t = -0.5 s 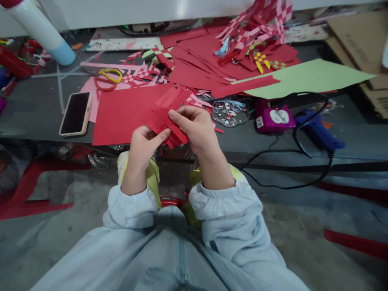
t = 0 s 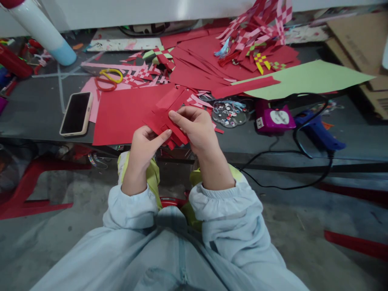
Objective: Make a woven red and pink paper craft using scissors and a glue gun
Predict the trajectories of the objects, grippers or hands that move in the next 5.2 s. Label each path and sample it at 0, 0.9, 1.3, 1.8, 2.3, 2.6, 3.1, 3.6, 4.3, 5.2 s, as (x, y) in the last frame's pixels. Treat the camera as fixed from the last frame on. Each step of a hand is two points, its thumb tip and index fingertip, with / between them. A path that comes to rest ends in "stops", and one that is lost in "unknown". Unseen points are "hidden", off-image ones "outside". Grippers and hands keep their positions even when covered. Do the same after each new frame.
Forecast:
red woven paper strip piece: (166, 120) (163, 123) (161, 119) (162, 119) (158, 116) (158, 116) (155, 122) (155, 123) (161, 120) (165, 130)
left hand: (174, 131)/(168, 129) (157, 126)/(153, 124) (153, 131)/(156, 128) (138, 127)/(135, 123) (147, 123)/(144, 113) (151, 124)/(148, 117) (147, 119)/(144, 124) (147, 119)/(142, 126) (156, 122)/(151, 135) (161, 124)/(157, 127)
right hand: (167, 111)/(174, 120) (171, 111)/(172, 116) (187, 94)/(170, 124) (164, 116)/(175, 129) (160, 119)/(169, 127) (161, 120)/(168, 127) (156, 126)/(168, 132) (154, 126)/(169, 133) (162, 116)/(169, 124) (162, 123)/(167, 121)

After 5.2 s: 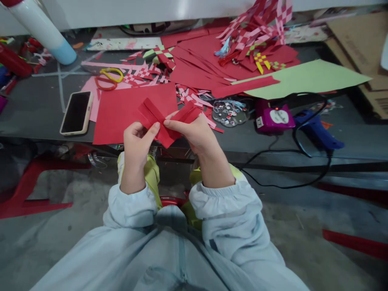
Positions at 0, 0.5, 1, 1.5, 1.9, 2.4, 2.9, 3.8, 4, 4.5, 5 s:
red woven paper strip piece: (165, 129) (160, 133) (161, 129) (161, 123) (158, 129) (160, 116) (158, 115) (159, 117) (159, 117) (163, 113) (160, 114)
left hand: (161, 123)/(157, 126) (157, 120)/(152, 123) (152, 117)/(146, 130) (148, 112)/(147, 128) (145, 112)/(156, 132) (153, 119)/(148, 122) (151, 115)/(148, 124) (156, 119)/(152, 125) (157, 120)/(152, 126) (163, 124)/(156, 130) (169, 127)/(155, 139)
right hand: (162, 122)/(167, 120) (158, 128)/(162, 120) (161, 121)/(166, 118) (166, 115)/(170, 113) (166, 134)/(166, 129) (179, 103)/(172, 111) (163, 116)/(166, 118) (161, 123)/(164, 121) (164, 119)/(167, 119) (168, 113)/(173, 117) (161, 121)/(164, 124)

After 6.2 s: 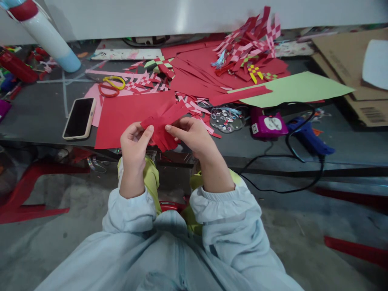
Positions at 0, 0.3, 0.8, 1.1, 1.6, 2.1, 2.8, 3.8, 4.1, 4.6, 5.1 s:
red woven paper strip piece: (159, 128) (156, 123) (163, 126) (165, 125) (164, 124) (165, 124) (165, 124) (150, 126) (147, 126) (116, 128) (82, 138)
left hand: (155, 126)/(149, 128) (152, 126)/(147, 122) (155, 136)/(165, 132) (156, 135)/(166, 131) (155, 135)/(166, 130) (144, 133)/(153, 132) (168, 132)/(162, 138) (151, 120)/(136, 137) (149, 121)/(132, 139) (105, 121)/(108, 133) (76, 137)/(83, 138)
right hand: (162, 128)/(167, 131) (165, 122)/(168, 128) (177, 111)/(175, 132) (211, 91)/(172, 124) (169, 125)/(175, 132) (170, 119)/(179, 130) (175, 115)/(180, 124) (168, 121)/(171, 127) (167, 123)/(169, 127) (142, 112)/(145, 116) (117, 96)/(119, 93)

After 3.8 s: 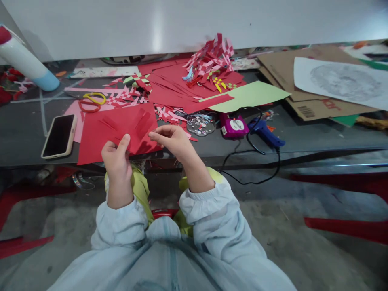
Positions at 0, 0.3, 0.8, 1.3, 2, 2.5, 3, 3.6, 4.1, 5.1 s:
red woven paper strip piece: (132, 140) (130, 140) (100, 144) (65, 158) (70, 157) (66, 142) (63, 92) (88, 98) (81, 93) (89, 94)
scissors with red and yellow handles: (87, 100) (87, 100) (87, 100) (89, 108) (91, 104) (112, 100) (143, 122) (132, 133) stops
left hand: (132, 135)/(120, 151) (130, 136)/(117, 154) (88, 139)/(92, 150) (58, 158)/(66, 157) (65, 157)/(72, 156) (61, 137)/(69, 138) (64, 81)/(69, 99) (93, 94)/(91, 104) (85, 90)/(88, 100) (94, 95)/(98, 100)
right hand: (147, 134)/(152, 139) (147, 135)/(150, 139) (125, 127)/(128, 130) (101, 113)/(102, 109) (101, 110)/(97, 101) (116, 130)/(119, 120) (130, 144)/(137, 138) (122, 142)/(132, 149) (130, 145)/(133, 151) (131, 145)/(136, 151)

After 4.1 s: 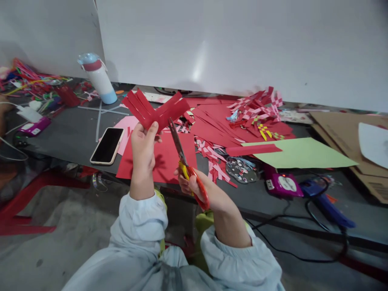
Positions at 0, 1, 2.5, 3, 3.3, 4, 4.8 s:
red woven paper strip piece: (154, 119) (161, 122) (164, 129) (164, 130) (164, 130) (159, 128) (164, 122)
scissors with red and yellow handles: (184, 164) (184, 162) (184, 161) (183, 160) (183, 160) (183, 161) (200, 158)
left hand: (161, 120)/(154, 124) (168, 126)/(164, 127) (172, 133)/(170, 135) (170, 134)/(170, 136) (171, 135)/(170, 135) (167, 128)/(164, 132) (167, 130)/(168, 128)
right hand: (185, 177)/(178, 178) (186, 177)/(180, 178) (185, 172)/(179, 178) (183, 173)/(180, 179) (182, 172)/(181, 180) (183, 171)/(182, 180) (206, 161)/(189, 170)

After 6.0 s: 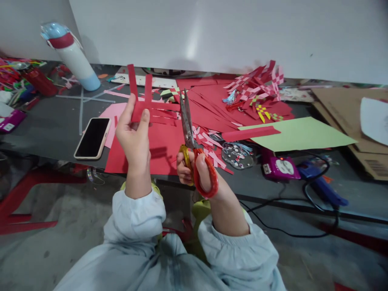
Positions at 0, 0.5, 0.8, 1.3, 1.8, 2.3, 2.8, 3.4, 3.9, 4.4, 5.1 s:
red woven paper strip piece: (142, 112) (138, 110) (138, 110) (154, 114) (159, 116) (158, 117) stops
scissors with red and yellow handles: (191, 146) (175, 157) (174, 157) (178, 152) stops
left hand: (150, 107)/(138, 95) (143, 105)/(138, 113) (142, 104)/(138, 111) (165, 112)/(158, 116) (170, 115)/(165, 119) (169, 117)/(165, 121) (169, 118)/(165, 123) (167, 120)/(165, 123) stops
right hand: (195, 152)/(180, 163) (178, 169)/(170, 175) (178, 169)/(168, 176) (178, 166)/(170, 171) stops

